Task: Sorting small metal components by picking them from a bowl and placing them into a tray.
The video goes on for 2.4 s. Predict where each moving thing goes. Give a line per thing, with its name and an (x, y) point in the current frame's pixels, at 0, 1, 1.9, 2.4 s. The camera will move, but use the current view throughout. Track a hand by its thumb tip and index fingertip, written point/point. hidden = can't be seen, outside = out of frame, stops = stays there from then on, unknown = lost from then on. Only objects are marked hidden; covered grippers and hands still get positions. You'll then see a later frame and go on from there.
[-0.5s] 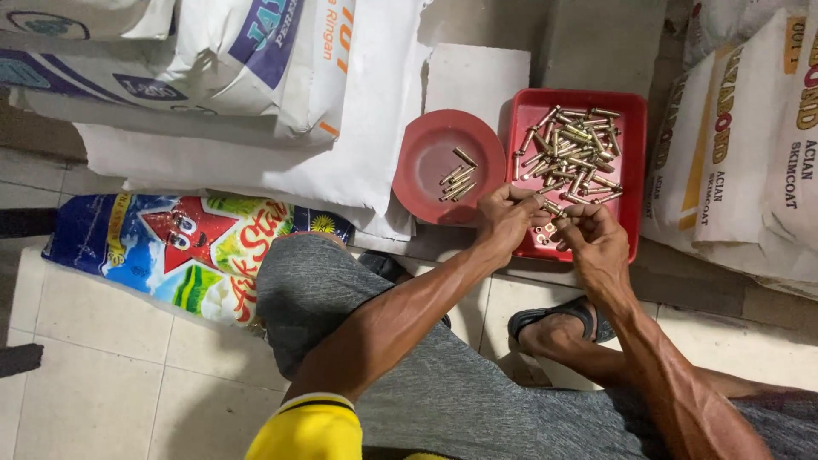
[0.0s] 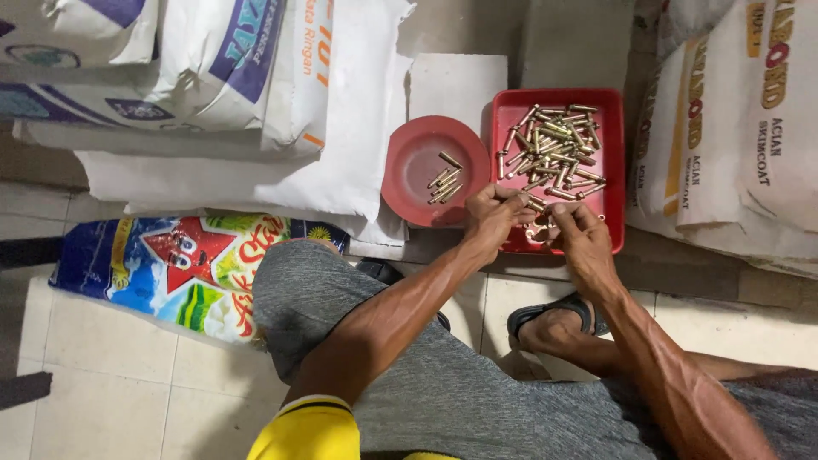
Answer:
brass-colored anchor bolt: (537, 204) (528, 206) (443, 184) (441, 196)
left hand: (525, 196)/(517, 194) (520, 198)/(514, 197) (450, 190)/(449, 189) (503, 195)/(498, 183)
right hand: (551, 211)/(549, 214) (538, 214)/(541, 206) (544, 189)/(535, 176) (545, 191)/(550, 184)

